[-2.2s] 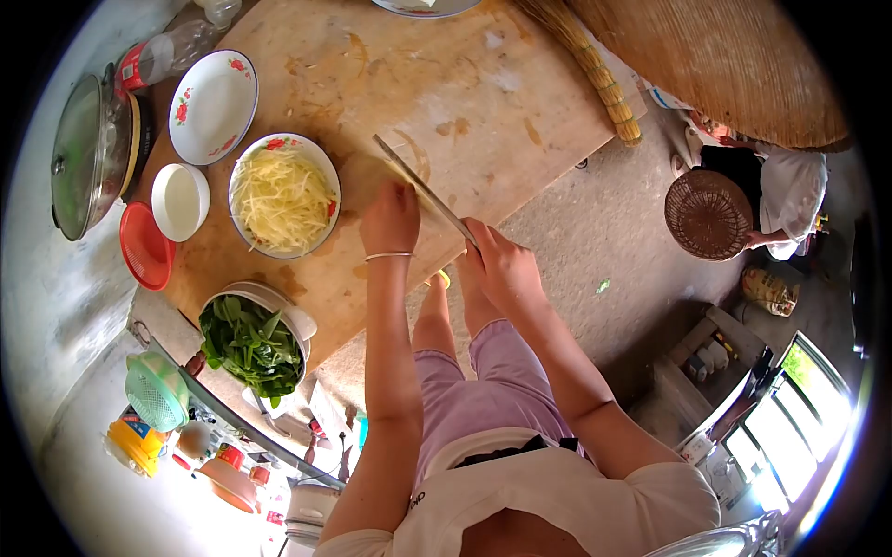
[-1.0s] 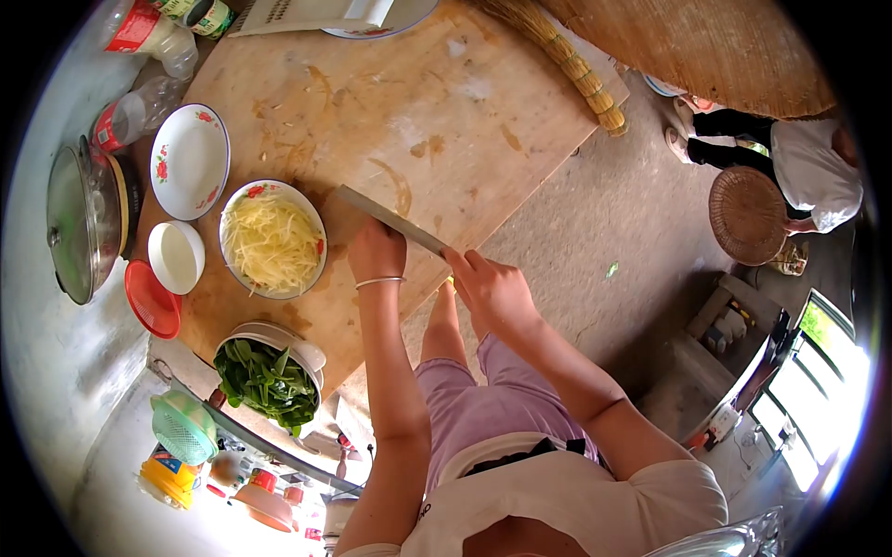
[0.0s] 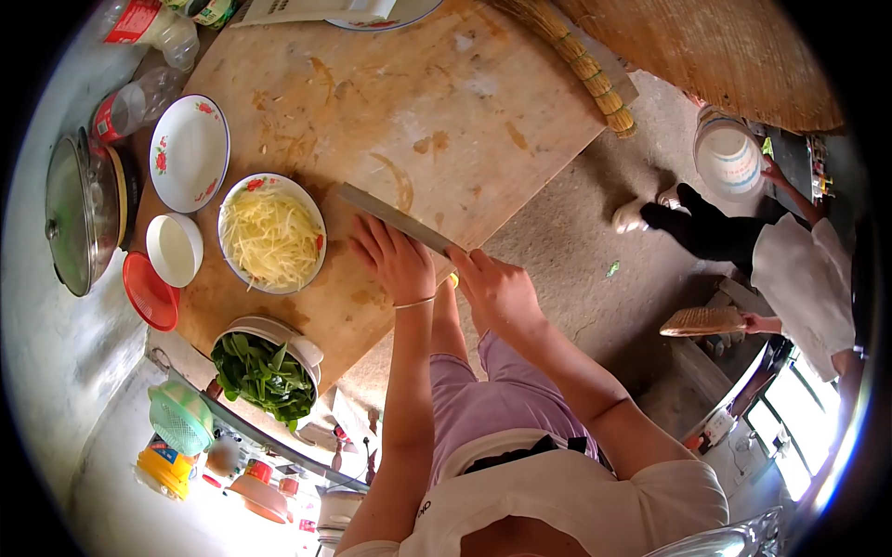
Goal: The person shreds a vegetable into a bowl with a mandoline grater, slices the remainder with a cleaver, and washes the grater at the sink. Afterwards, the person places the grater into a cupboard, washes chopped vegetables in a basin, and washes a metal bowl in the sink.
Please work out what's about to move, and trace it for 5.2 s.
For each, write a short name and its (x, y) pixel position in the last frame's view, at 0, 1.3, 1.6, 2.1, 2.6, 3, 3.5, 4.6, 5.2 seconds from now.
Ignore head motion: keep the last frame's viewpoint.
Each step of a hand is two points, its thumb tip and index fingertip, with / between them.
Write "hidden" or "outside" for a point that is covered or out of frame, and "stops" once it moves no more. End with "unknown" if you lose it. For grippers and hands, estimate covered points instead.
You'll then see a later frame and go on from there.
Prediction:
steel cleaver with wooden handle: (401, 221) (399, 216) (399, 224) (404, 221) (403, 228) (405, 226) (404, 222) (413, 203) (416, 216)
leftover potato slices: hidden hidden hidden hidden hidden hidden hidden (366, 201) (388, 219)
left hand: (410, 229)/(386, 213) (410, 230)/(391, 216) (412, 232)/(393, 220) (411, 229)/(378, 208) (410, 229)/(382, 213) (410, 228)/(385, 215) (409, 228)/(385, 214) (405, 229)/(375, 208) (392, 249)/(363, 228)
right hand: (465, 277)/(457, 249) (468, 265)/(468, 258) (462, 266)/(461, 257) (464, 268)/(465, 250) (468, 271)/(468, 258) (470, 269)/(470, 259) (468, 266)/(471, 256) (456, 239)/(466, 240) (471, 253)/(475, 244)

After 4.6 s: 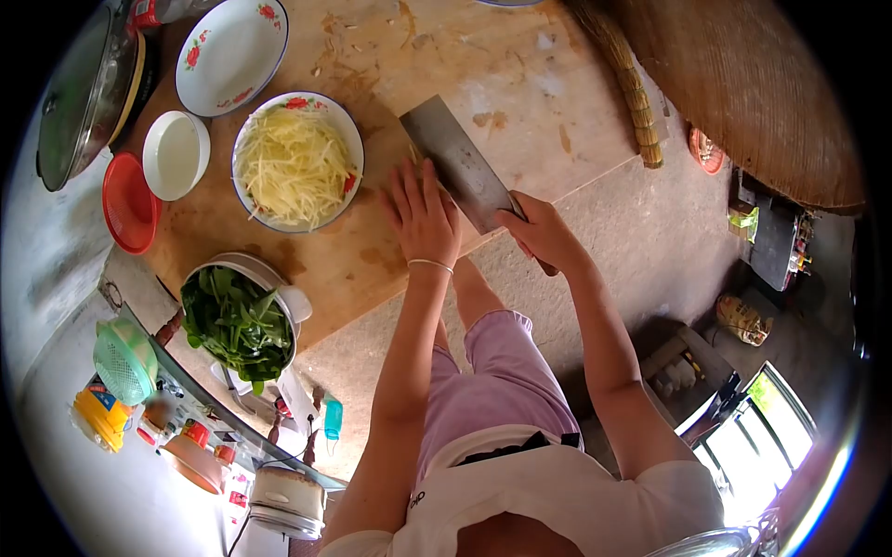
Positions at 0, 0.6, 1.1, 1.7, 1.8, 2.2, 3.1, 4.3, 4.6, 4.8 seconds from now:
steel cleaver with wooden handle: (463, 170) (467, 182) (475, 186) (479, 185) (474, 185) (470, 186) (443, 187) stops
leftover potato slices: (414, 155) (432, 178) (437, 182) (434, 178) (436, 181) (431, 181) (410, 172) (402, 169) (402, 169) (410, 169)
left hand: (443, 194)/(420, 164) (426, 211)/(403, 180) (414, 153)/(396, 152) (418, 190)/(418, 170) (412, 191)/(416, 164) (425, 201)/(410, 167) (433, 213)/(412, 180) stops
right hand: (499, 215)/(504, 220) (513, 231)/(516, 224) (513, 241)/(518, 234) (516, 241)/(520, 233) (514, 240)/(518, 232) (510, 243)/(514, 233) (496, 232)/(497, 222) (500, 225)/(506, 219) (491, 233)/(499, 224) (494, 234)/(497, 221)

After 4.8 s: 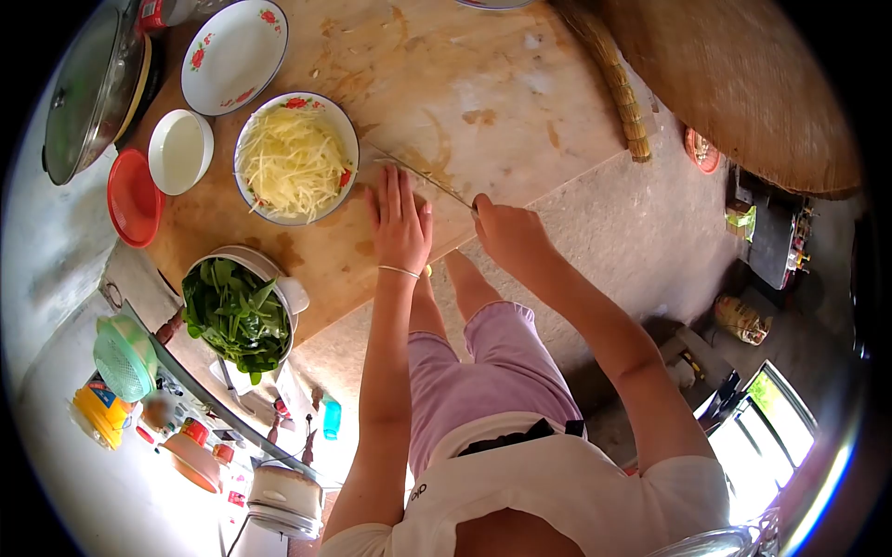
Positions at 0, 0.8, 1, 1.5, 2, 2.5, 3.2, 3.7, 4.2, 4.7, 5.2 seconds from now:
steel cleaver with wooden handle: (429, 180) (478, 152) (482, 157) (485, 145) (355, 194) (318, 216) (516, 122) (502, 110) stops
floral enamel bowl of shredded potato: (295, 159) (295, 159) (295, 159) (295, 159) (295, 159) (295, 159) (295, 159) (295, 159) (294, 159) (326, 212) (343, 108)
leftover potato slices: (403, 164) (413, 164) (417, 159) (307, 201) hidden hidden hidden hidden hidden hidden hidden
left hand: (427, 204)/(404, 173) (438, 173)/(413, 176) (435, 176)/(417, 179) (331, 178)/(319, 174) (251, 257)/(249, 249) (255, 220)/(268, 206) (254, 211)/(250, 208) (240, 195)/(224, 177) (299, 215)/(280, 202) (333, 275)/(307, 261) (336, 172)/(314, 160)
right hand: (483, 225)/(486, 214) (514, 210)/(518, 204) (518, 217)/(521, 210) (520, 210)/(525, 205) (450, 217)/(404, 189) (414, 232)/(354, 209) (536, 193)/(533, 156) (513, 180)/(508, 144) (341, 50)/(343, 33) (316, 79)/(310, 73) outside

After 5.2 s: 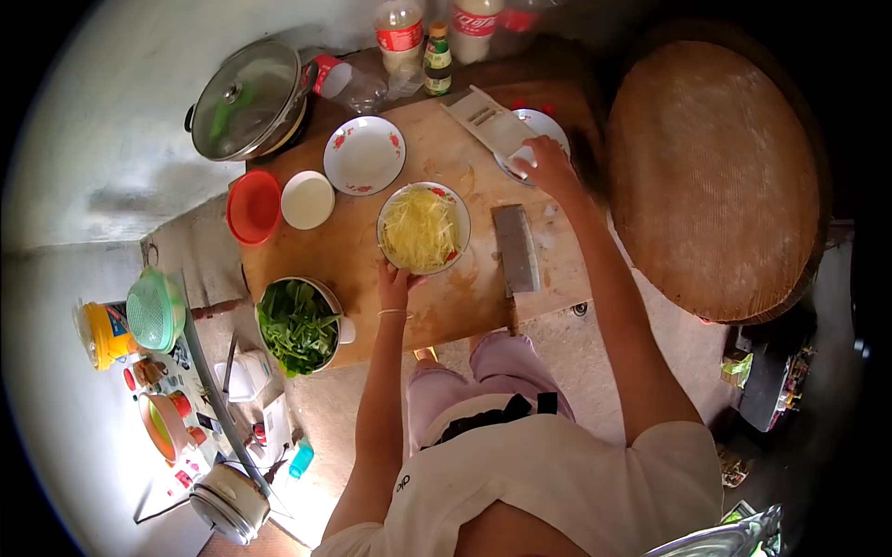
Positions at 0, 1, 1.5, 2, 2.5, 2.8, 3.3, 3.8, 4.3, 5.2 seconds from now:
floral enamel bowl of shredded potato: (424, 228) (448, 136) (446, 133) (446, 133) hidden hidden hidden hidden hidden hidden
white mandoline grater: (493, 125) (597, 182) (561, 148) (329, 556) outside outside outside outside outside outside
left hand: (406, 265)/(394, 251) (436, 164)/(419, 153) (393, 319)/(384, 318) outside outside outside outside outside outside outside
right hand: (519, 157)/(525, 145) (589, 260)/(594, 243) (542, 301)/(541, 272) outside outside outside outside outside outside outside

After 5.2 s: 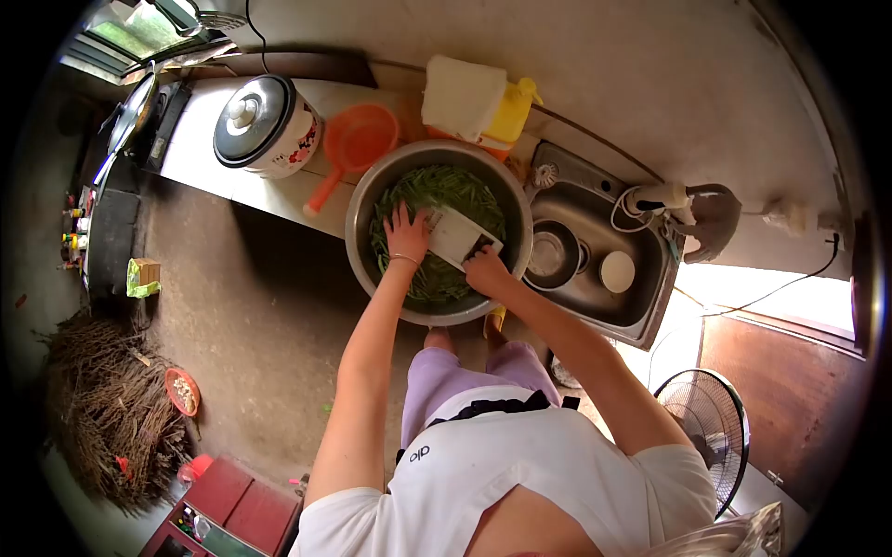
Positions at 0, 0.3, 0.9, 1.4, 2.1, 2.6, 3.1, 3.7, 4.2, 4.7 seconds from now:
white mandoline grater: (453, 234) (450, 232) (478, 218) (548, 232) (623, 282) (621, 293) (616, 305) (601, 297) (611, 281) (614, 286)
metal faucet lever: (666, 234) (666, 234) (666, 234) (666, 234) (664, 226) (658, 226) hidden hidden (687, 242) (683, 241)
left hand: (422, 225)/(421, 208) (419, 225)/(423, 209) (388, 219)/(391, 219) (507, 228)/(511, 210) (622, 258)/(618, 248) (620, 269)/(619, 258) (608, 274)/(608, 277) (598, 269)/(599, 270) (594, 275)/(601, 282) (621, 266)/(642, 286)
right hand: (471, 274)/(473, 270) (473, 270)/(474, 268) (512, 270)/(513, 262) (593, 269)/(594, 287) (660, 227)/(646, 233) (651, 229)/(643, 229) (635, 323)/(637, 304) (620, 321)/(616, 297) (628, 306)/(635, 288) (672, 250)/(666, 244)

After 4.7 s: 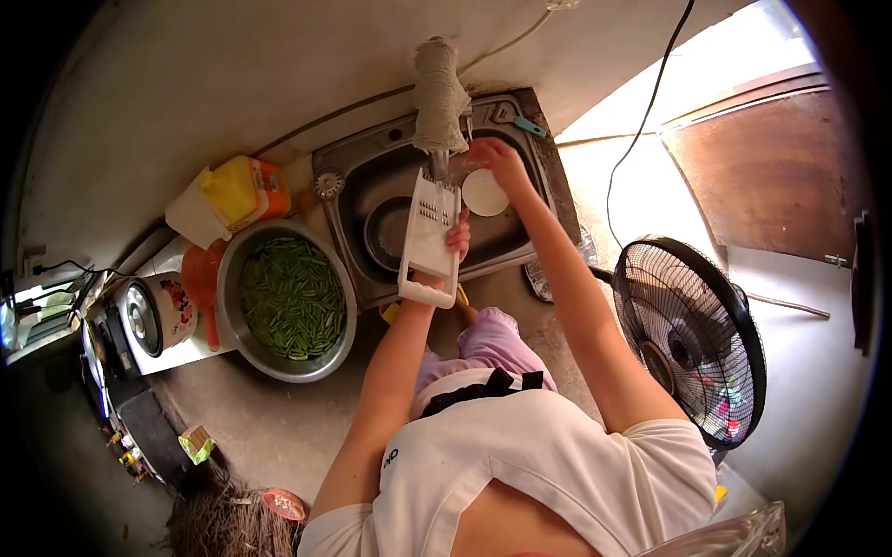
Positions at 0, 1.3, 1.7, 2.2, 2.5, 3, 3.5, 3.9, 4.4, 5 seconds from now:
white mandoline grater: (432, 240) (433, 254) (395, 284) (306, 474) outside outside outside outside (280, 540) outside
left hand: (430, 213)/(468, 213) (444, 239)/(488, 239) (362, 318)/(385, 295) (307, 482)/(304, 467) (314, 546)/(307, 541) (306, 553)/(296, 547) outside (414, 555)/(411, 552) (435, 544)/(439, 537) outside
right hand: (479, 145)/(472, 143) (476, 201)/(467, 204) (430, 248)/(430, 232) outside outside outside outside outside (294, 544)/(288, 540) outside

